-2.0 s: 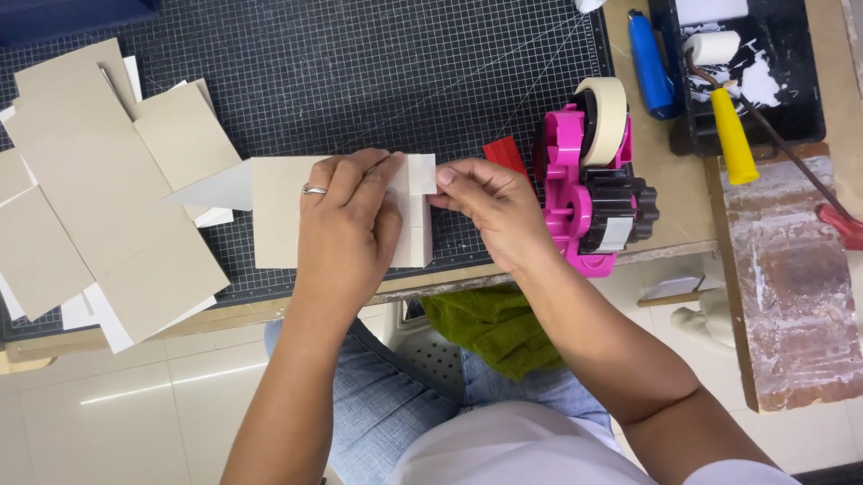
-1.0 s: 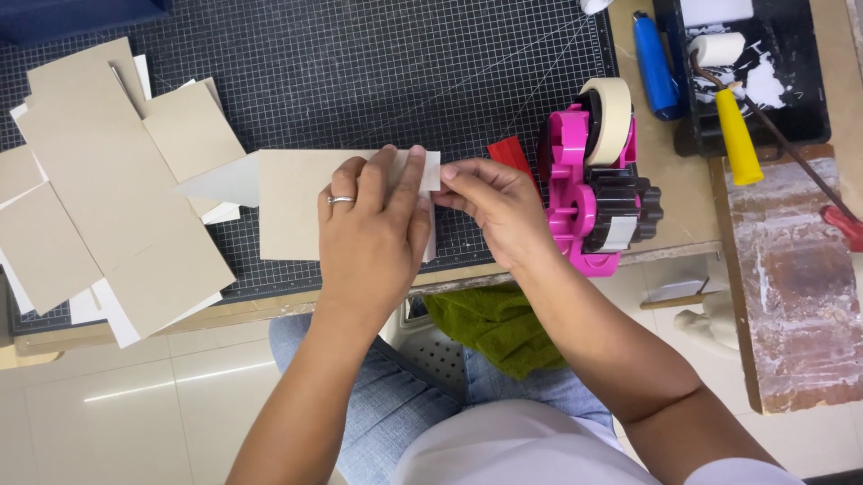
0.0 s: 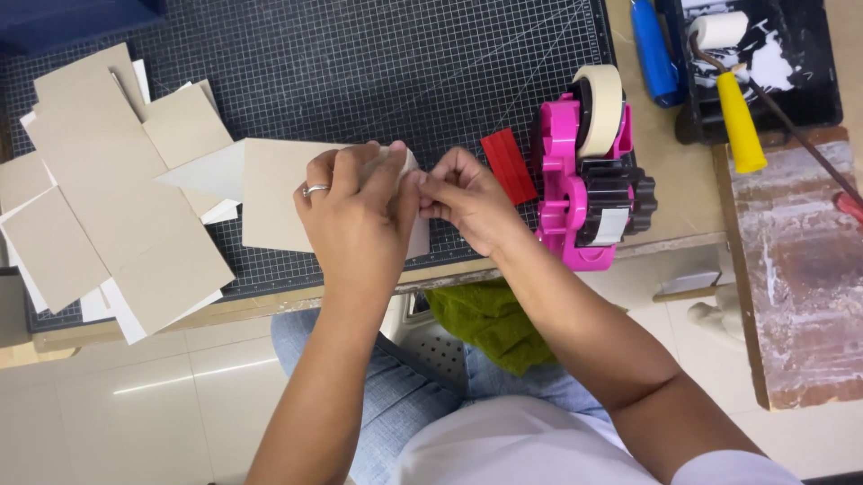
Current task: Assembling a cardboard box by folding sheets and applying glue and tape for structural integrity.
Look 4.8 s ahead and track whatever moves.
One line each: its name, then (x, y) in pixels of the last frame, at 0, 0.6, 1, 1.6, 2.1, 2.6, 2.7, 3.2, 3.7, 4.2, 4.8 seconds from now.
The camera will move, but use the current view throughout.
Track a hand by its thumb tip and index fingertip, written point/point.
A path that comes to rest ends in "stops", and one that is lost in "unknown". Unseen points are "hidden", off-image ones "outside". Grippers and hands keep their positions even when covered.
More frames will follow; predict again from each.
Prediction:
folded cardboard box: (326, 197) (333, 199) (331, 208) (324, 209) (320, 213) (321, 212) (323, 207) (325, 209) (312, 191) (287, 190) (299, 212)
red plastic scraper: (508, 166) (508, 166) (498, 151) (468, 148) (388, 212) (390, 231) (406, 302) (443, 170) (413, 154) (369, 203) (389, 168)
left hand: (407, 172)/(401, 156) (410, 191)/(401, 148) (411, 169)/(398, 158) (386, 252)/(377, 174) (383, 221)/(367, 172) (383, 223)/(369, 176) (376, 226)/(367, 169) (414, 304)/(391, 265) (414, 215)/(413, 193) (379, 246)/(396, 217) (376, 265)/(372, 237)
right hand: (418, 178)/(431, 181) (417, 150)/(434, 147) (478, 169)/(481, 141) (468, 154)/(467, 107) (407, 213)/(372, 182) (410, 226)/(369, 197) (422, 299)/(383, 275) (439, 161)/(447, 129) (407, 147)/(408, 121) (359, 208)/(359, 180) (386, 168)/(385, 135)

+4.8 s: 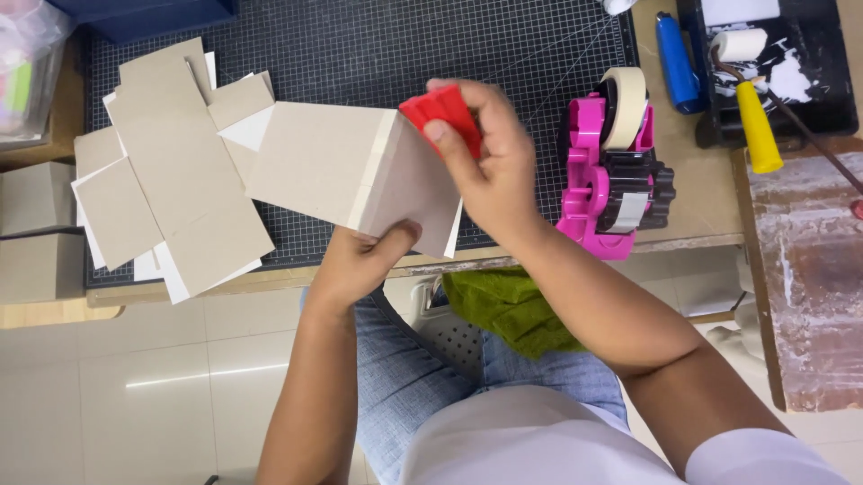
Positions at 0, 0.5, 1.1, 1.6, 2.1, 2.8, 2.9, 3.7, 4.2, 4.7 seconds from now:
folded cardboard box: (351, 172) (348, 166) (348, 162) (351, 165) (346, 151) (383, 142) (386, 143) (376, 170) (382, 170) (398, 143)
red plastic scraper: (442, 119) (426, 112) (426, 121) (453, 86) (376, 182) (503, 152) (503, 157) (519, 175) stops
left hand: (413, 226)/(410, 203) (407, 220)/(407, 218) (394, 221)/(396, 200) (392, 223)/(393, 193) (414, 221)/(422, 189) (443, 221)/(450, 179) (444, 223)/(450, 183) (438, 294)/(432, 243) (279, 162)/(227, 116) (276, 140)/(247, 79)
right hand: (437, 123)/(438, 96) (421, 114)/(422, 83) (419, 125)/(420, 90) (446, 88)/(451, 49) (380, 192)/(364, 157) (508, 170)/(516, 123) (499, 174)/(513, 118) (435, 240)/(469, 148) (459, 218)/(490, 112) (487, 172)/(510, 107)

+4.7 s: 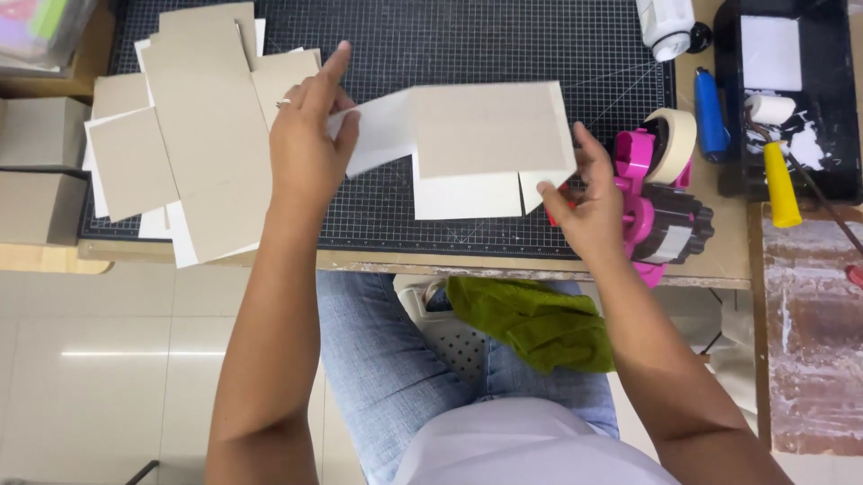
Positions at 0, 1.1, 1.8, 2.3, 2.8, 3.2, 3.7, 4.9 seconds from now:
folded cardboard box: (472, 141) (472, 147) (446, 169) (465, 168) (465, 166) (461, 166) stops
long thin glue brush: (823, 199) (823, 199) (844, 223) outside outside outside (657, 274) (653, 278)
left hand: (345, 116)/(342, 50) (566, 178)/(589, 155) (537, 142)/(533, 137) (564, 141)/(550, 141) (574, 143)/(549, 146) (571, 134)/(544, 152) (573, 134)/(538, 150) (588, 110)/(552, 156)
right hand: (542, 185)/(581, 128) (532, 225)/(523, 201) (836, 253)/outside outside outside outside (659, 275)/(644, 256) (650, 277)/(638, 262)

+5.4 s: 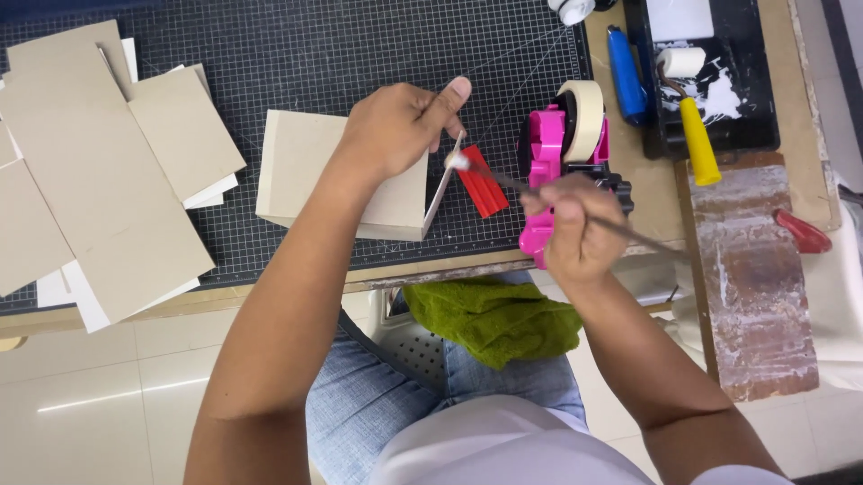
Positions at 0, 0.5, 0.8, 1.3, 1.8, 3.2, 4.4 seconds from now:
folded cardboard box: (348, 172) (353, 174) (353, 174) (356, 175) (354, 174) (358, 175) (368, 174)
long thin glue brush: (566, 207) (586, 193) (583, 177) (592, 170) (589, 202) (604, 175) (735, 165)
left hand: (465, 82)/(462, 144) (468, 78)/(462, 138) (462, 75)/(462, 139) (462, 73)/(461, 136) (459, 73)/(464, 138) (463, 71)/(465, 138) (505, 182)/(477, 220)
right hand: (571, 204)/(555, 192) (591, 189)/(558, 183) (589, 173)/(559, 169) (602, 165)/(571, 162) (600, 195)/(567, 195) (610, 166)/(581, 162) (538, 274)/(555, 178)

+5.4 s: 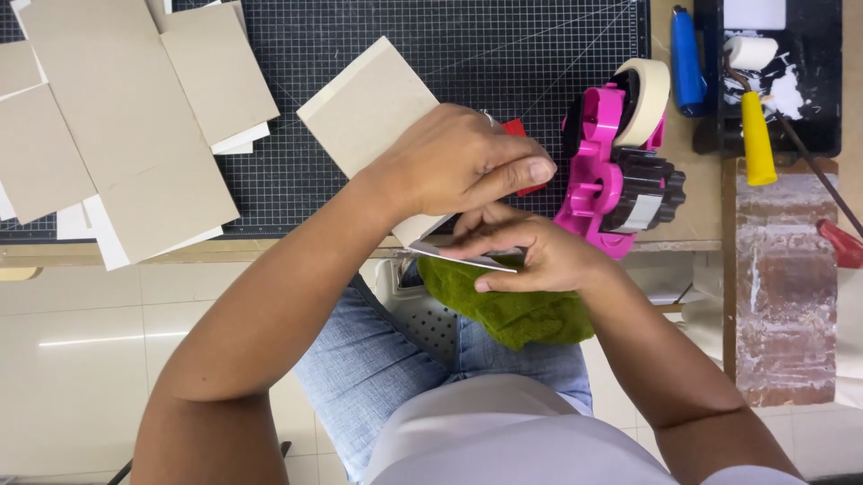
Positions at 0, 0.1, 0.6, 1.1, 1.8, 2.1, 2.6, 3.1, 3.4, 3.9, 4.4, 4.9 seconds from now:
folded cardboard box: (398, 148) (401, 147) (408, 136) (404, 115) (394, 95) stops
left hand: (542, 167)/(540, 170) (545, 165)/(543, 168) (560, 150)/(577, 145) (467, 119)/(508, 70) (411, 174)/(410, 120) (409, 170)/(407, 125) (406, 170)/(403, 126) (408, 169)/(408, 126) (409, 171)/(409, 128) (412, 170)/(413, 128) stops
right hand: (475, 287)/(449, 254) (485, 283)/(467, 259) (498, 241)/(488, 211) (466, 189)/(465, 177) (454, 157)/(451, 130) (451, 154)/(446, 119) (448, 153)/(445, 123) (450, 154)/(445, 124) (451, 155)/(446, 125) (453, 155)/(448, 125) (469, 152)/(484, 123) (473, 151)/(482, 127)

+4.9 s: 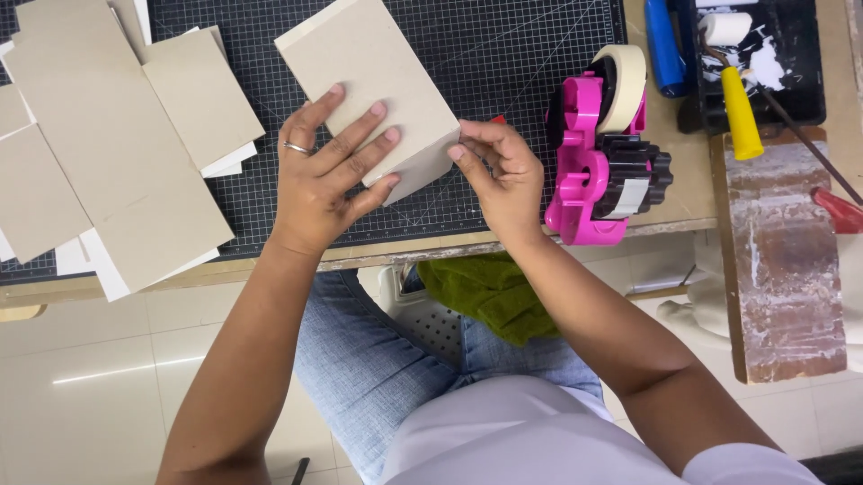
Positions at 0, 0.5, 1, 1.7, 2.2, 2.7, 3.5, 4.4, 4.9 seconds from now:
piece of masking tape: hidden hidden hidden (637, 157) (463, 174) (385, 173) stops
left hand: (398, 170)/(395, 134) (402, 170)/(397, 134) (401, 169)/(396, 133) (402, 167)/(398, 133) (352, 171)/(395, 137) (348, 148)/(390, 133) (349, 149)/(390, 132) (403, 148)/(392, 136) (367, 167)/(387, 132)
right hand: (456, 151)/(463, 126) (677, 133)/(681, 118) (689, 141)/(659, 150) (650, 145)/(660, 152) (488, 214)/(482, 188) (408, 217)/(394, 184) (407, 216)/(392, 184) (406, 218)/(392, 186) (396, 224)/(388, 188)

